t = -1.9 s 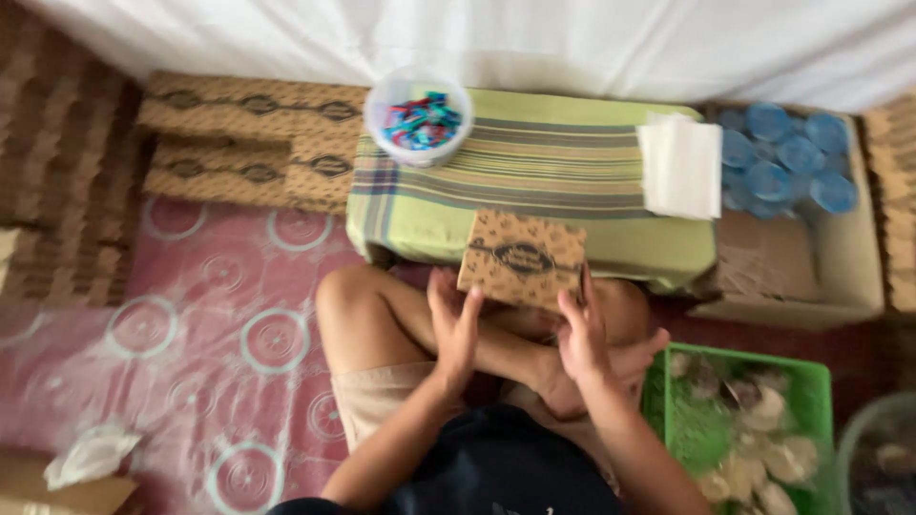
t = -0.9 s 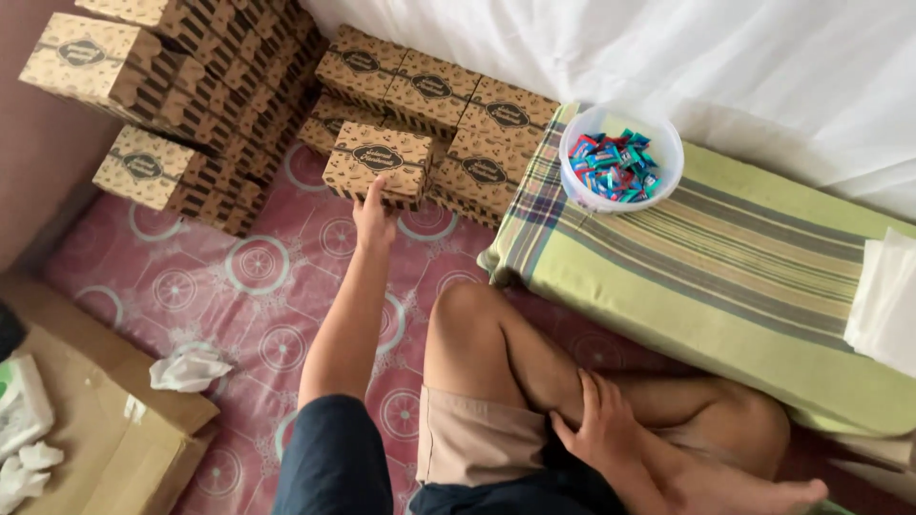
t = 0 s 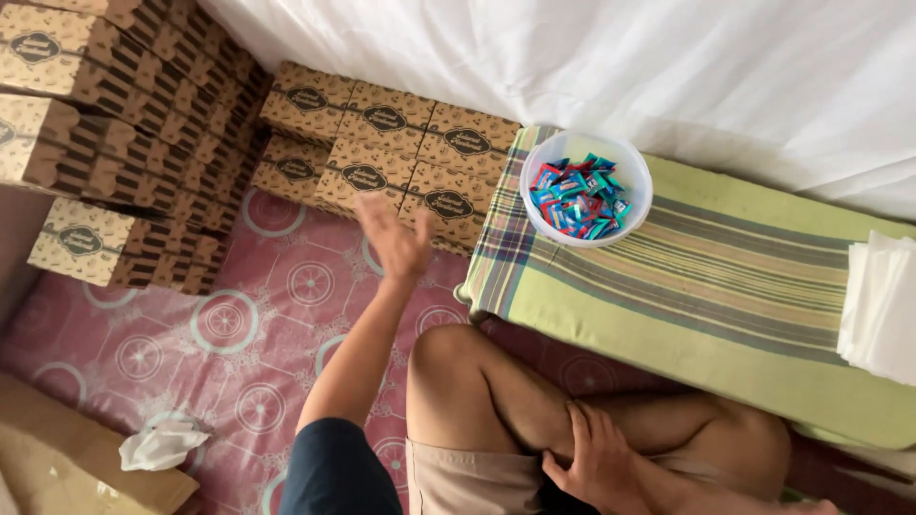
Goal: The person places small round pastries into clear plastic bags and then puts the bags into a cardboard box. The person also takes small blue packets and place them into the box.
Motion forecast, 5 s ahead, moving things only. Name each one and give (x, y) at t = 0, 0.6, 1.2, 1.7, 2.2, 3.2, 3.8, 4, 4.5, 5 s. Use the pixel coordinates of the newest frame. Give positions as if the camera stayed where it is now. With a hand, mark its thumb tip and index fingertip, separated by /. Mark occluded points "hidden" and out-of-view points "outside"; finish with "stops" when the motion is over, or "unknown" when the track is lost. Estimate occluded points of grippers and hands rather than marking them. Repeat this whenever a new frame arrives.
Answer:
brown printed cardboard snack box: hidden hidden outside outside outside (820, 362) (706, 325) (721, 337) (708, 328) (690, 308)
left hand: (420, 210)/(370, 191) (441, 285)/(412, 272) outside outside outside (400, 327)/(400, 324) (596, 398)/(591, 337) (632, 371)/(666, 316) (631, 264)/(637, 246) (626, 252)/(626, 249)
right hand: (547, 453)/(571, 401) (564, 447)/(589, 404) outside outside outside (718, 393)/(711, 376) (721, 379)/(769, 354) (712, 378)/(752, 358) (716, 385)/(741, 365) (711, 395)/(736, 364)

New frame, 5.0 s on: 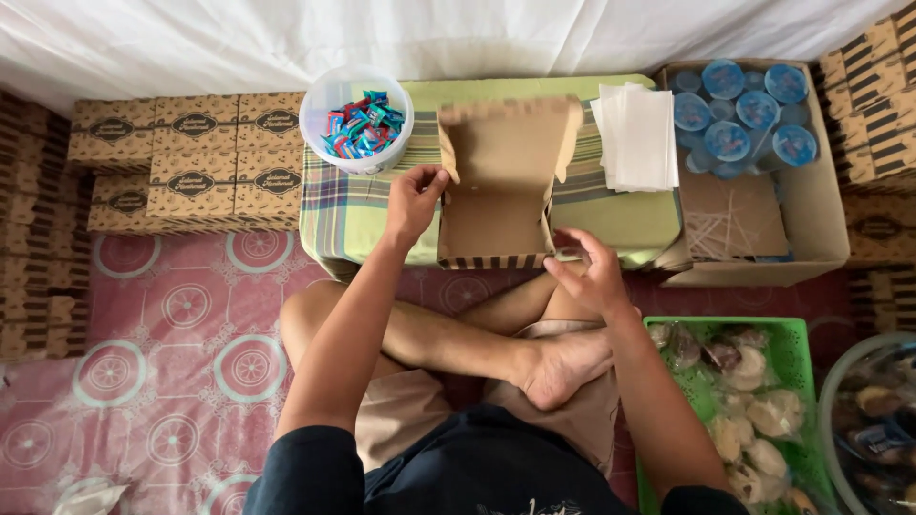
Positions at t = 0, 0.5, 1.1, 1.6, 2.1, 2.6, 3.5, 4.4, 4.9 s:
white paper napkin: (640, 139) (640, 139) (640, 139) (643, 137) (672, 132) (638, 185) (558, 308) (529, 350) (526, 356)
left hand: (443, 175)/(445, 174) (459, 185)/(438, 170) (476, 258)/(464, 252) (481, 252)/(469, 248) (488, 265)/(460, 246) (575, 336)/(576, 320) (512, 389)/(507, 362) (483, 422)/(475, 400) (485, 447)/(481, 436)
right hand: (542, 264)/(555, 233) (588, 219)/(589, 207) (638, 184)/(635, 173) (652, 187)/(648, 179) (717, 150)/(722, 145) (712, 204)/(715, 184) (682, 424)/(646, 379) (565, 417)/(571, 418) (553, 452)/(567, 453)

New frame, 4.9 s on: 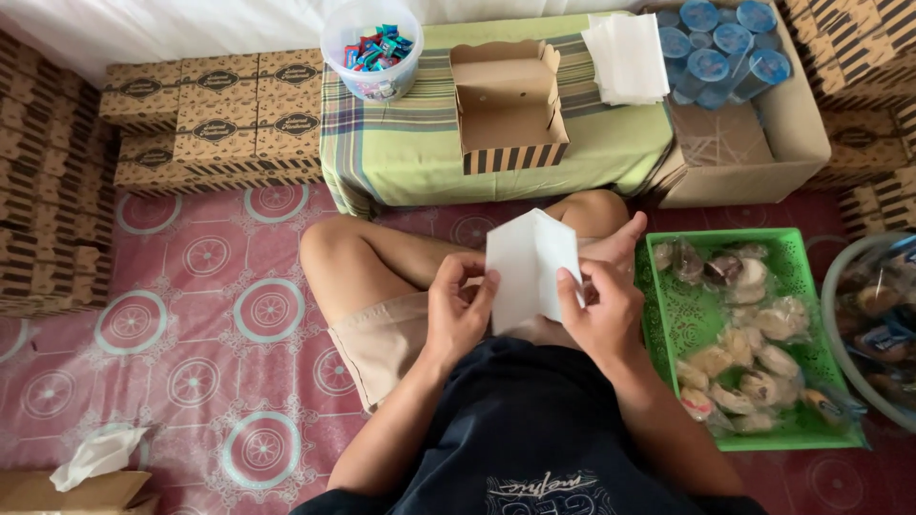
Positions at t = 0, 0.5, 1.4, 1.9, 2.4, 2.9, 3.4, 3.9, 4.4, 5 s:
white paper napkin: (532, 267) (524, 264) (528, 296) (528, 300) (529, 302) (529, 308) (529, 307) (511, 291) (501, 284) (520, 285)
left hand: (499, 274)/(494, 267) (525, 286)/(511, 266) (522, 289)/(507, 274) (520, 290)/(505, 273) (518, 289)/(506, 273) (525, 298)/(509, 270) (538, 290)/(526, 238) (514, 256)/(515, 197) (502, 244)/(496, 187) (475, 234)/(474, 191)
right hand: (560, 268)/(573, 270) (517, 313)/(522, 279) (549, 271)/(547, 275) (546, 273)/(549, 284) (547, 273)/(550, 280) (549, 274)/(551, 277) (529, 288)/(538, 287) (533, 296)/(538, 295) (530, 311)/(540, 308) (540, 281)/(541, 280)

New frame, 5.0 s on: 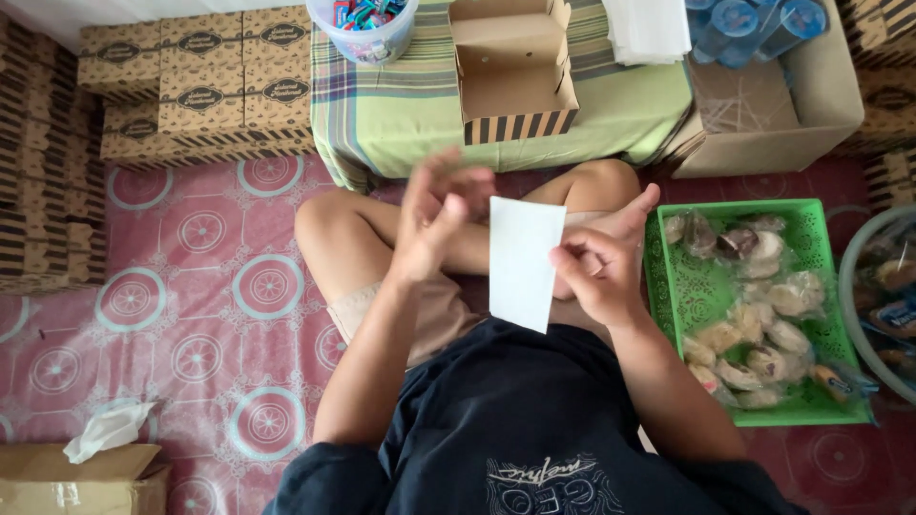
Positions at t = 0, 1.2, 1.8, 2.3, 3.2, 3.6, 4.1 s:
white paper napkin: (524, 262) (527, 244) (540, 228) (524, 254) (530, 269) (530, 276) (531, 286)
left hand: (475, 209)/(473, 162) (550, 290)/(534, 254) (561, 292)/(541, 280) (514, 245)/(498, 205) (520, 251)/(503, 225) (517, 253)/(501, 224) (531, 269)/(533, 236)
right hand: (545, 257)/(546, 256) (548, 246)/(556, 254) (561, 235)/(568, 241) (543, 258)/(557, 261) (559, 240)/(561, 236) (557, 248)/(560, 244) (541, 262)/(542, 259)

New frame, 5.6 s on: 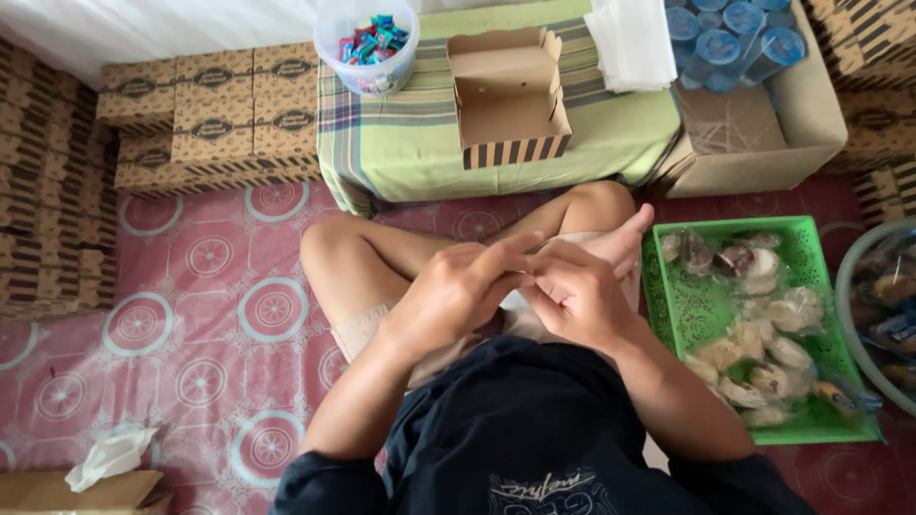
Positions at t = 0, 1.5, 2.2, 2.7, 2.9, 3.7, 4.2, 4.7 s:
white paper napkin: (515, 298) (536, 287) (572, 258) (555, 273) (537, 290) (481, 333) (485, 291) (520, 238)
left hand: (527, 272)/(528, 249) (530, 274)/(513, 209) (495, 280)/(495, 234) (510, 275)/(505, 224) (531, 285)/(533, 219) (496, 282)/(488, 232) (473, 304)/(472, 278) (504, 258)/(498, 248)
right hand: (514, 281)/(518, 275) (538, 269)/(545, 243) (617, 220)/(622, 229) (581, 243)/(602, 204) (544, 272)/(541, 269) (515, 279)/(518, 248) (512, 291)/(520, 254) (535, 249)/(534, 252)

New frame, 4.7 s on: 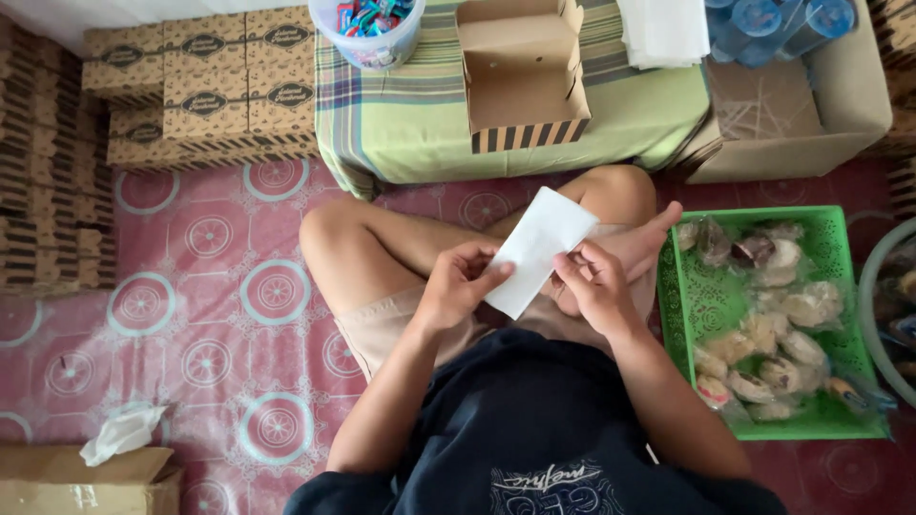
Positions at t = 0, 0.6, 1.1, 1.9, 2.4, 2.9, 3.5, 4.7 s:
white paper napkin: (537, 250) (547, 182) (537, 140) (524, 60) (526, 66) (532, 70) (518, 73) (534, 77)
left hand: (519, 271)/(512, 256) (518, 200)/(520, 193) (510, 118)/(510, 114) (507, 44)/(506, 41) (512, 41)/(509, 48) (508, 70)/outside (480, 47)/outside (514, 48)/(547, 10)
right hand: (552, 258)/(551, 259) (579, 199)/(585, 164) (579, 138)/(581, 113) (511, 118)/(534, 94) (479, 134)/(514, 114) (485, 128)/(521, 116) (491, 132)/(528, 113) (469, 128)/(516, 120)

